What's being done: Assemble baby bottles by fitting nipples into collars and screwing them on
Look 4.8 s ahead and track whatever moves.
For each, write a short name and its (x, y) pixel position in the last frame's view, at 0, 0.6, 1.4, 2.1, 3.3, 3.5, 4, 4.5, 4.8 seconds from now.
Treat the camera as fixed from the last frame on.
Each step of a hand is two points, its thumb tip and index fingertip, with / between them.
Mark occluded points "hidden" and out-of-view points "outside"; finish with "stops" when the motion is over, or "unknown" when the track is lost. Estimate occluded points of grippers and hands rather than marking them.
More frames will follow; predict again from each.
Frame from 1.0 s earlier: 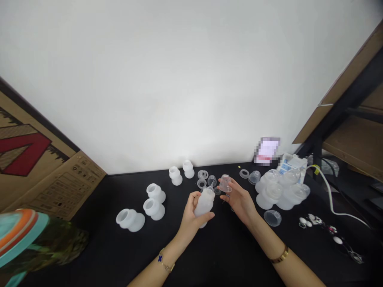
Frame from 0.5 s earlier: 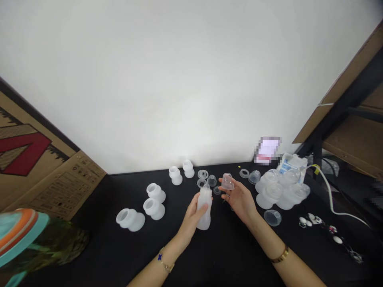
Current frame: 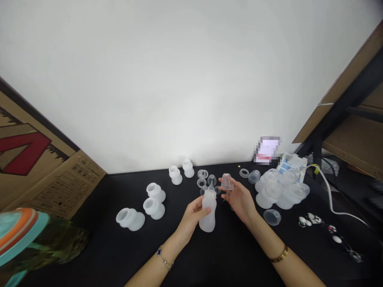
clear bottle cap: (227, 182) (226, 182) (226, 183) (218, 187) (216, 189) stops
left hand: (212, 207)/(213, 197) (214, 210)/(214, 198) (214, 208)/(217, 202) (213, 207)/(216, 204) (212, 206)/(215, 203) stops
right hand: (230, 179)/(225, 176) (230, 179)/(225, 177) (230, 178)/(231, 176) (223, 183)/(221, 179) (220, 186)/(217, 181) stops

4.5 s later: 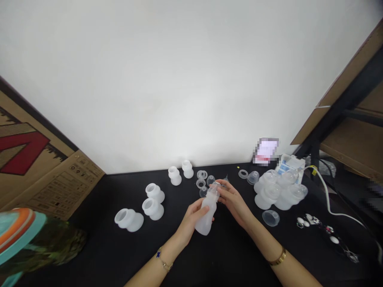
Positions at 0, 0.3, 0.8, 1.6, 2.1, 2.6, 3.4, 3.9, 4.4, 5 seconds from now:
left hand: (210, 205)/(213, 201) (210, 205)/(213, 202) (211, 206)/(212, 200) (210, 206)/(211, 196) (207, 205)/(203, 186) stops
right hand: (219, 187)/(216, 182) (219, 187)/(216, 182) (218, 187)/(215, 182) (218, 189)/(213, 180) (210, 201)/(212, 176) (204, 218)/(214, 177) (204, 216)/(212, 178) stops

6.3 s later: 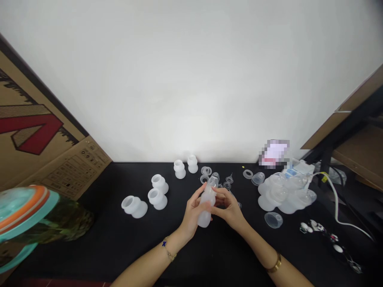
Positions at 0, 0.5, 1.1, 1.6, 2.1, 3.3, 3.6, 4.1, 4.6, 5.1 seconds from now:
right hand: (209, 209)/(211, 190) (208, 209)/(211, 191) (208, 208)/(210, 190) (207, 207)/(214, 184) (203, 216)/(210, 188) (205, 216)/(216, 197) (204, 215)/(215, 197) (204, 215)/(214, 199) (204, 210)/(213, 183) (205, 211)/(211, 188)

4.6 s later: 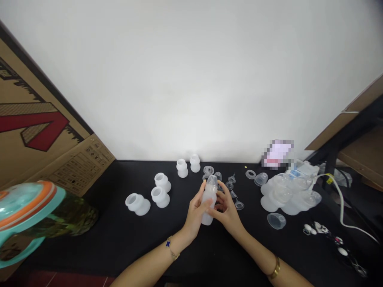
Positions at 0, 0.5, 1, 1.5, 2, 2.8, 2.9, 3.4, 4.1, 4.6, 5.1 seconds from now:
frosted baby bottle with nipple: (209, 204) (209, 205) (209, 206) (209, 206) (209, 206) (209, 207) (209, 207) (210, 207) (214, 206) (214, 206) (219, 204)
clear bottle cap: (212, 183) (213, 183) (214, 184) (213, 183) (212, 183) (212, 184) (212, 184) (212, 185) (213, 183) (213, 183) (223, 184)
left hand: (211, 198)/(205, 181) (212, 199)/(208, 183) (213, 200)/(210, 186) (212, 199)/(209, 185) (211, 198)/(206, 181) (212, 200)/(206, 185) (212, 200)/(206, 185) (212, 200)/(206, 186) (209, 199)/(206, 185) (210, 200)/(206, 184) (218, 209)/(211, 184)
right hand: (207, 209)/(216, 183) (208, 210)/(213, 188) (208, 212)/(215, 192) (208, 210)/(214, 189) (207, 210)/(215, 187) (207, 211)/(217, 195) (207, 211)/(218, 196) (207, 212)/(217, 196) (215, 204)/(220, 193) (215, 204)/(219, 192) (223, 193)/(226, 178)

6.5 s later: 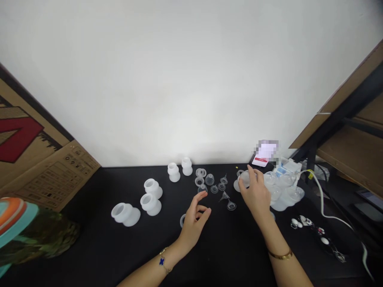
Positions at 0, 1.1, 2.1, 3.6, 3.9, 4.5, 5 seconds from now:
frosted baby bottle with nipple: (243, 182) (229, 166) (225, 159) stops
clear bottle cap: (251, 176) hidden (228, 150) stops
translucent collar ring: (241, 173) hidden hidden hidden (228, 177) stops
left hand: (209, 208)/(206, 193) (209, 209)/(206, 194) (208, 208)/(205, 193) (212, 211)/(214, 204) (214, 216)/(217, 217) (211, 221)/(209, 222) (213, 222)/(209, 222)
right hand: (242, 178)/(247, 165) (234, 169)/(234, 163) (235, 163)/(240, 153) (226, 178)/(230, 174) (224, 181)/(224, 183) (213, 205)/(214, 209) (227, 196)/(235, 202)

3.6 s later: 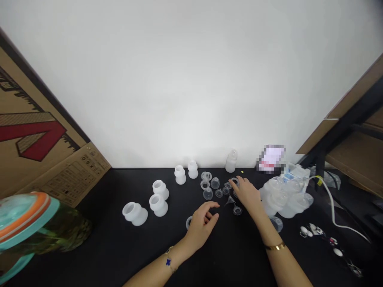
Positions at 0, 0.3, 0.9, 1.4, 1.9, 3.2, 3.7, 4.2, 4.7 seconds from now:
clear silicone nipple: (230, 200) (230, 200) (230, 200) (230, 200) (230, 200) (212, 199) (213, 202) (219, 193) (220, 191)
left hand: (218, 214)/(220, 207) (220, 220)/(223, 221) (217, 225)/(215, 226) (218, 226)/(214, 226) (218, 226)/(214, 226) (208, 199)/(209, 205) (209, 200)/(210, 207) (211, 201)/(210, 210) (199, 236)/(194, 214)
right hand: (232, 182)/(236, 178) (230, 185)/(230, 186) (219, 208)/(220, 213) (233, 200)/(241, 207) (235, 199)/(235, 203) (217, 199)/(213, 194) (215, 202)/(212, 197) (222, 194)/(221, 192) (224, 191)/(224, 191)

